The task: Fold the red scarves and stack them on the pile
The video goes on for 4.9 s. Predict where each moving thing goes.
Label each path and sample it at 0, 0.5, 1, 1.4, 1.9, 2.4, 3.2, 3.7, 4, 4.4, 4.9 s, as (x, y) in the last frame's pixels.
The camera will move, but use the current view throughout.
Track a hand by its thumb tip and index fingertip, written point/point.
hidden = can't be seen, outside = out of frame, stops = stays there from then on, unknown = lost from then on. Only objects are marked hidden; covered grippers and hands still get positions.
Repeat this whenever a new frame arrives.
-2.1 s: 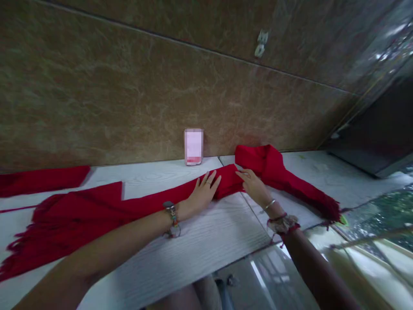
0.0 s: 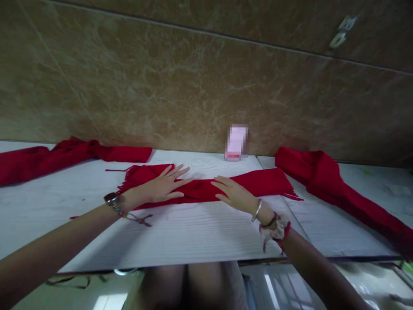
red fringed scarf: (203, 190) (192, 191) (190, 191) (185, 193) (180, 192) (183, 193) (172, 193) (170, 193) (163, 195) (162, 194) (189, 192)
left hand: (184, 193)/(192, 180) (153, 189)/(162, 177) (148, 196)/(160, 189) (128, 185)/(136, 174) (94, 192)/(111, 185) (94, 197)/(110, 187) unknown
right hand: (217, 193)/(210, 182) (199, 197)/(190, 193) (201, 203)/(191, 197) (199, 205)/(190, 194) (199, 204)/(190, 193) unknown

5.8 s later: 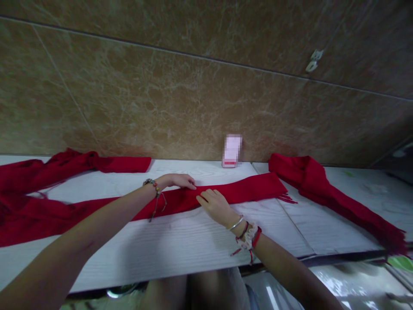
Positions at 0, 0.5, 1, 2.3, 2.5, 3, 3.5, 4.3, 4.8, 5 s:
red fringed scarf: (187, 200) (212, 179) (253, 181) (210, 198) (211, 195) (207, 195) (205, 195) (195, 200) (187, 201) (222, 192)
left hand: (195, 191)/(192, 192) (230, 161)/(230, 161) (280, 166)/(276, 164) (240, 199)/(247, 192) (260, 197)/(260, 180) (259, 200)/(266, 187) (256, 202)/(264, 191) (153, 199)/(162, 188) (132, 194)/(143, 182) (118, 190)/(128, 178)
right hand: (200, 202)/(198, 200) (242, 175)/(232, 169) (294, 178)/(282, 169) (290, 192)/(276, 182) (287, 181)/(281, 171) (282, 182)/(281, 170) (269, 181)/(264, 174) (205, 196)/(196, 189) (200, 205)/(185, 199) (199, 199)/(185, 195)

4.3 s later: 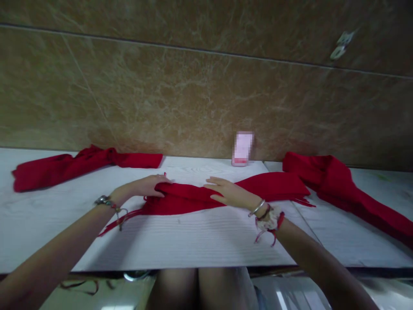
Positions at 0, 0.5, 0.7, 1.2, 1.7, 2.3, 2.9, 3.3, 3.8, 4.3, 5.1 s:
red fringed scarf: (203, 197) (196, 198) (230, 191) (234, 188) (210, 195) (207, 197) (228, 190) (227, 193) stops
left hand: (164, 194)/(172, 184) (145, 189)/(155, 178) (132, 184)/(141, 173) (151, 180)/(162, 174) (158, 196)/(170, 191) (125, 190)/(139, 193) (111, 190)/(124, 194) (145, 191)/(149, 192) (142, 216)/(151, 207) (106, 198)/(123, 197) (118, 195)/(121, 193)
right hand: (213, 194)/(205, 186) (208, 202)/(194, 196) (207, 197)/(194, 193) (195, 189)/(186, 185) (190, 178)/(187, 174) (188, 181)/(185, 180) (188, 184)/(182, 184) (178, 194)/(170, 192) (181, 211)/(170, 207) stops

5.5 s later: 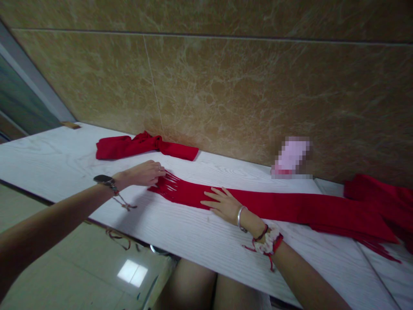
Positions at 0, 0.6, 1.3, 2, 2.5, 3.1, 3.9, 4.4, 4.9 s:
red fringed scarf: (268, 206) (265, 205) (271, 205) (276, 206) (260, 198) (270, 181) (351, 212) (357, 214) (351, 214)
right hand: (210, 209)/(200, 203) (209, 210)/(200, 204) (222, 209)/(219, 192) (240, 214)/(237, 198) (246, 208)/(237, 203) (291, 193)/(275, 181) (392, 235)/(379, 209) (412, 228)/(389, 199) (392, 229)/(362, 203)

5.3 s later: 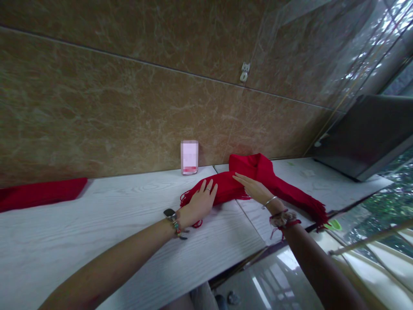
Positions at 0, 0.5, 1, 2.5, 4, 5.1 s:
red fringed scarf: (223, 187) (220, 189) (214, 190) (128, 190) (118, 217) (115, 214)
left hand: (206, 198)/(216, 186) (197, 202)/(213, 185) (199, 188)/(204, 178) (102, 199)/(116, 179) (20, 246)/(57, 220) (167, 215)/(173, 199)
right hand: (246, 187)/(231, 177) (245, 193)/(230, 184) (234, 182)/(230, 174) (179, 201)/(177, 192) (201, 204)/(195, 195) (208, 200)/(203, 192)

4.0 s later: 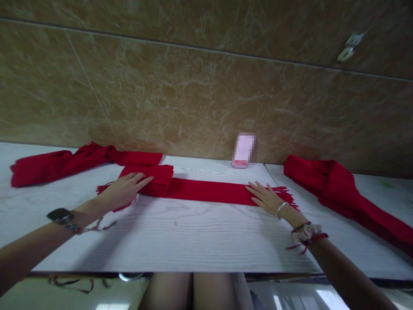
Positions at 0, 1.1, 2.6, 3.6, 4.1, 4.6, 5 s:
red fringed scarf: (184, 189) (181, 185) (185, 185) (180, 186) (165, 188) (158, 188) (152, 182)
left hand: (136, 189)/(150, 179) (220, 199)/(225, 187) (219, 198)/(224, 188) (208, 205)/(213, 193) (118, 164)/(127, 166) (129, 169)/(131, 173) (115, 158)/(119, 156)
right hand: (250, 199)/(244, 189) (257, 197)/(252, 188) (289, 201)/(282, 202) (281, 193)/(277, 197) (151, 176)/(145, 173) (144, 185)/(141, 180) (150, 163)/(150, 165)

